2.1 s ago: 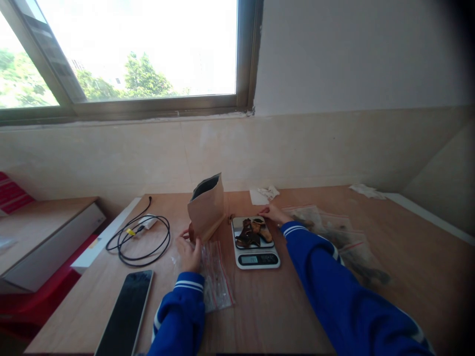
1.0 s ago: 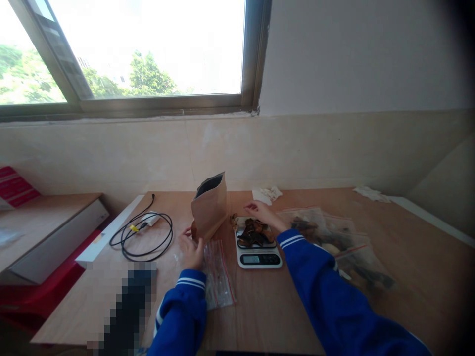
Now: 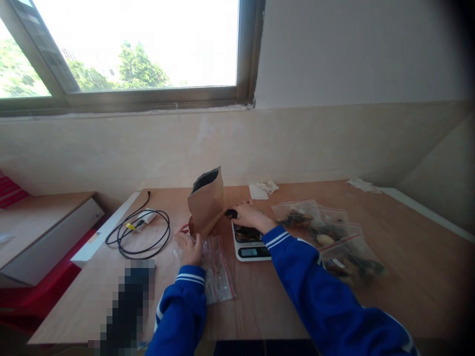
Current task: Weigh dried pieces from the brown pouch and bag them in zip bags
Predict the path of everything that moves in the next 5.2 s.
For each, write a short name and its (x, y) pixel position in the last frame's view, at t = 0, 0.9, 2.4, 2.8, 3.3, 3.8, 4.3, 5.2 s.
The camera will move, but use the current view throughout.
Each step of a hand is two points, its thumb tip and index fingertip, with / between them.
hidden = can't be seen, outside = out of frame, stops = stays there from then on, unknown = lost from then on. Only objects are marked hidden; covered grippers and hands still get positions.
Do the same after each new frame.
brown paper pouch: (206, 203) (206, 203) (206, 203) (206, 203) (206, 203) (206, 203) (206, 203) (190, 194)
left hand: (197, 234)/(189, 226) (191, 236)/(184, 237) (211, 272)/(215, 264) (212, 271)/(216, 264) (201, 261)/(206, 251) (234, 216)/(237, 215) (244, 213)/(241, 210) (231, 201)/(229, 203)
right hand: (233, 220)/(227, 213) (293, 237)/(284, 232) (293, 249)/(283, 246) stops

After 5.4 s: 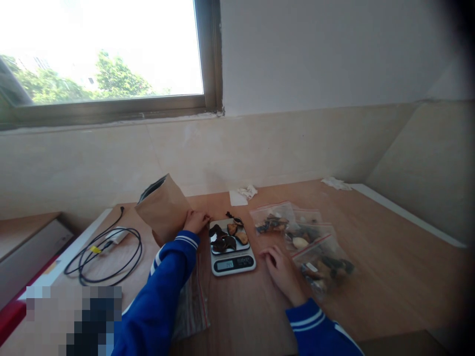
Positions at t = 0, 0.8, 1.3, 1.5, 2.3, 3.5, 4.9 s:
clear zip bag with red seal: (192, 305) (192, 305) (192, 305) (192, 305) (199, 293) (193, 263) (189, 267)
left hand: (209, 218)/(209, 220) (219, 210)/(225, 209) (190, 259)/(193, 247) (184, 292)/(186, 277) (212, 303)/(209, 280) (187, 253)/(185, 245) (189, 256)/(184, 245)
right hand: (268, 256)/(260, 257) (269, 255)/(261, 255) (269, 257)/(261, 256) (270, 258)/(260, 256) (237, 279)/(231, 265) (245, 243)/(245, 241) (234, 241)/(228, 239)

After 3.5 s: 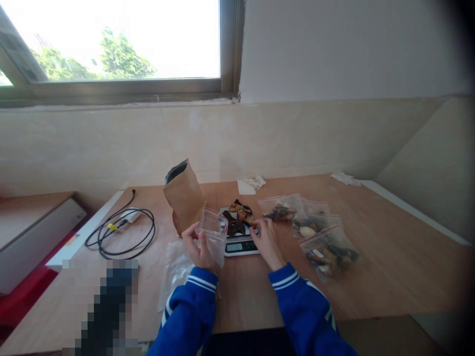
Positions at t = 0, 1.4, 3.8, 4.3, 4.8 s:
bunch of dried brown pieces: (237, 218) (236, 214) (235, 212) (236, 214) (236, 207)
right hand: (253, 228)/(253, 226) (245, 225)/(238, 222) (232, 215)/(229, 206) (233, 215)/(232, 216) (239, 194)/(233, 203)

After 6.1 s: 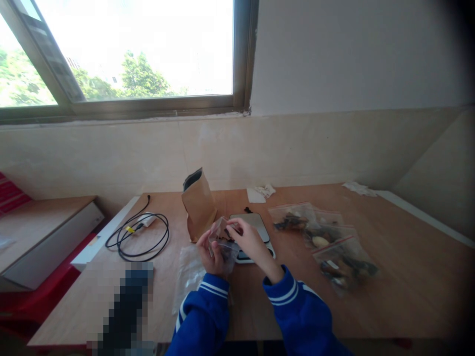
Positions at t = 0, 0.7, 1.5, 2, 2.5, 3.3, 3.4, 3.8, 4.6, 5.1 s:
clear zip bag with red seal: (224, 246) (232, 244) (257, 272) (269, 275) (268, 275) (266, 276) (265, 276) (264, 277) stops
bunch of dried brown pieces: (225, 237) (231, 241) (266, 277) (279, 283) (268, 277) (266, 278) (265, 278) (265, 281) stops
left hand: (214, 243)/(209, 234) (217, 251)/(217, 237) (233, 257)/(234, 258) (248, 267)/(246, 265) (237, 262)/(238, 257) (236, 265)/(237, 262) (237, 266)/(238, 262) (239, 266)/(237, 265) stops
right hand: (227, 226)/(226, 226) (238, 257)/(242, 241) (284, 259)/(271, 256) (291, 263)/(288, 258) (301, 260)/(294, 256) (299, 261)/(291, 259) (294, 262)/(290, 258) (290, 263)/(287, 259) (285, 264)/(280, 258) (285, 264)/(282, 260)

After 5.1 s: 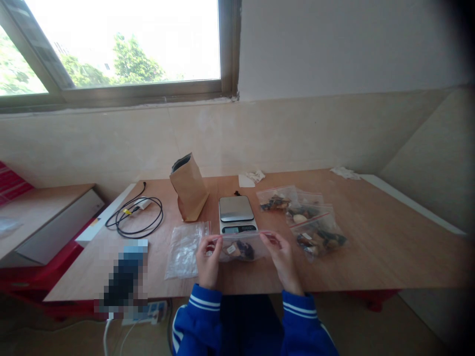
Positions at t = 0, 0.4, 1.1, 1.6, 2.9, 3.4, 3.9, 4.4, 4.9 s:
left hand: (221, 240)/(222, 239) (225, 241)/(224, 237) (226, 243)/(227, 243) (228, 243)/(229, 241) (231, 241)/(230, 239) (233, 244)/(234, 241) (235, 244)/(235, 243) stops
right hand: (262, 236)/(261, 234) (261, 236)/(260, 230) (260, 238)/(259, 237) (258, 240)/(255, 235) (256, 241)/(256, 241) (258, 241)/(255, 234) (253, 242)/(251, 242) (253, 242)/(252, 243) (250, 245)/(248, 245)

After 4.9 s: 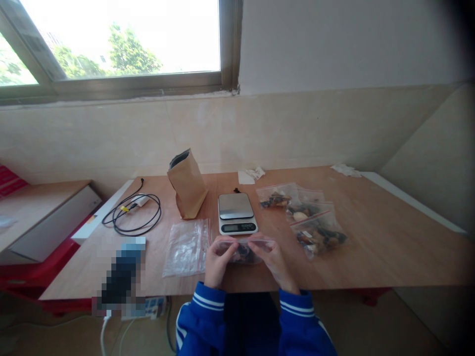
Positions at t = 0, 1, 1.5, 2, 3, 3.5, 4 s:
left hand: (237, 244)/(237, 243) (237, 246)/(238, 248) (236, 243)/(238, 244) (238, 244)/(238, 239) (236, 244)/(236, 240) (230, 242)/(230, 240) (218, 238)/(229, 237)
right hand: (249, 243)/(247, 243) (246, 249)/(245, 248) (246, 239)/(246, 241) (250, 239)/(250, 229) (251, 239)/(248, 244) (247, 238)/(246, 240) (254, 238)/(254, 233)

